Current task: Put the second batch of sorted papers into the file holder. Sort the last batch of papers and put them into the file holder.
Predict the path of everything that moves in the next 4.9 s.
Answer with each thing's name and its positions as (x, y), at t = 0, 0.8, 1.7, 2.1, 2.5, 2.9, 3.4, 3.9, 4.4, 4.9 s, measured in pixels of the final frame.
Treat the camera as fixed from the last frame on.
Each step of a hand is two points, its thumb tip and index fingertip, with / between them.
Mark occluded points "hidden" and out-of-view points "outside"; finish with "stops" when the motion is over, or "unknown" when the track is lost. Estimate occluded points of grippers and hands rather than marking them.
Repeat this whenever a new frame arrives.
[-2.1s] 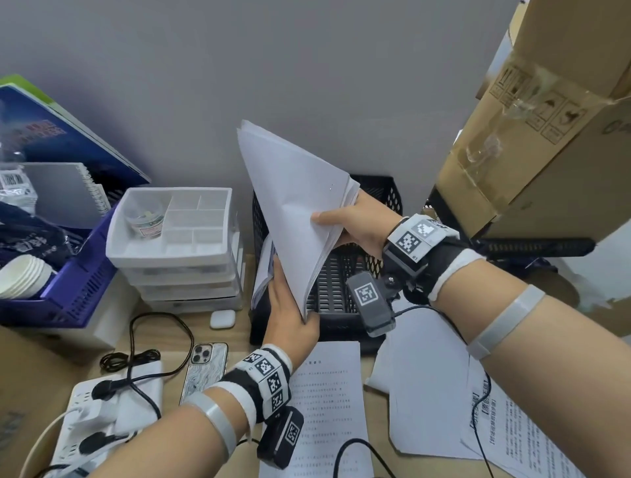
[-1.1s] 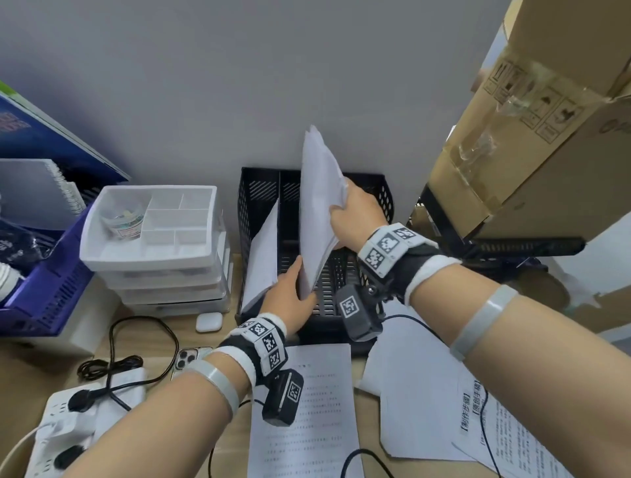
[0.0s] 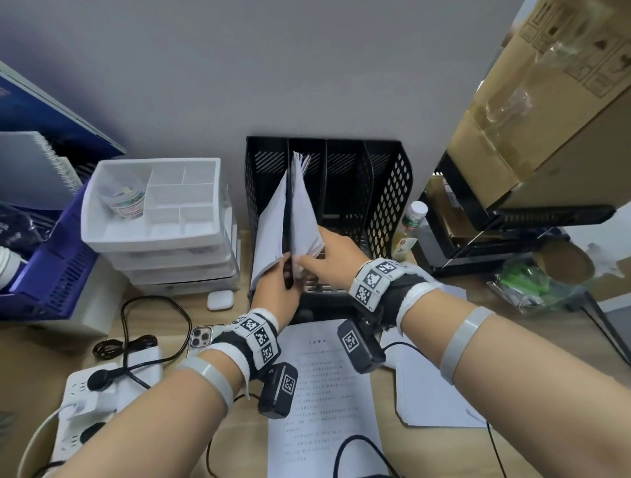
thick stack of white papers: (304, 217) (307, 239) stops
printed papers with small pictures: (429, 379) (454, 354) (555, 372) (551, 432) (550, 430) (555, 440) (527, 400) (539, 421) (579, 409) (584, 407)
left hand: (303, 275)/(295, 258) (406, 375)/(386, 347) (457, 413)/(470, 364) (437, 390)/(414, 352) (437, 363)/(420, 343) (470, 396)/(443, 353) (428, 368)/(436, 363) (435, 378)/(429, 368) (472, 392)/(468, 388) (482, 389)/(475, 381)
right hand: (295, 256)/(300, 239) (451, 412)/(454, 388) (543, 380)/(535, 369) (562, 454)/(567, 458) (549, 471)/(547, 474) outside (520, 450)/(507, 432) (569, 460)/(542, 431) (600, 428)/(625, 431) (609, 441)/(596, 416)

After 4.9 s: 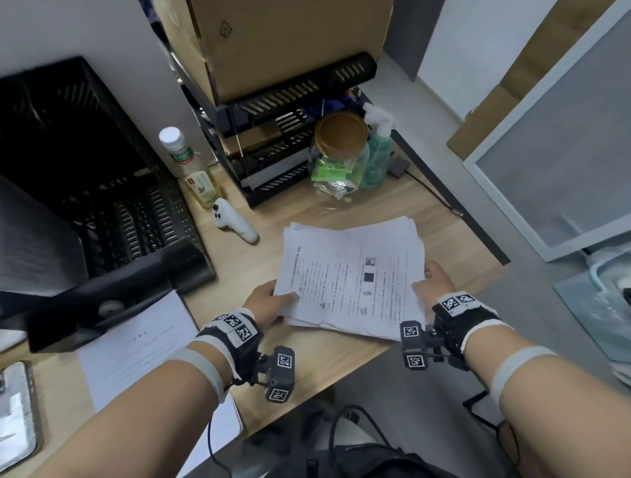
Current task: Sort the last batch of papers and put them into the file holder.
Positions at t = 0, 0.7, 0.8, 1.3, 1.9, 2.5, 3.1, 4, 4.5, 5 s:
printed papers with small pictures: (353, 279) (227, 230) (195, 235) (100, 193) (64, 169) (69, 145) (42, 142) (61, 188) (80, 202) (80, 202)
white document with light text: (148, 360) (148, 360) (148, 360) (148, 360) (148, 360) (148, 360) (148, 360) (148, 360) (156, 395) (184, 370)
left hand: (298, 297)/(299, 290) (184, 267)/(194, 255) (160, 274)/(172, 264) (127, 309)/(74, 221) (109, 294)/(40, 215) (96, 263)/(58, 195) (83, 237)/(40, 186) (86, 252)/(58, 230) (82, 355)/(76, 359) (109, 380)/(100, 383)
right hand: (421, 286)/(414, 268) (288, 272)/(307, 252) (271, 245)/(301, 217) (88, 210)/(73, 186) (14, 170)/(7, 154) (4, 139)/(12, 112) outside (10, 224)/outside (177, 308)/(185, 316) (183, 332)/(181, 330)

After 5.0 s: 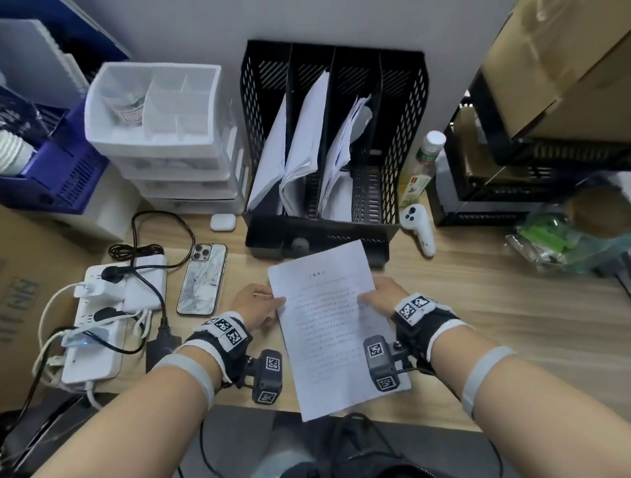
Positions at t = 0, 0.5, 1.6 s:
white document with light text: (335, 328) (376, 187) (408, 101)
left hand: (285, 299)/(274, 296) (364, 197)/(365, 198) (411, 202)/(384, 133)
right hand: (360, 299)/(353, 296) (422, 160)/(466, 129) (441, 88)/(439, 73)

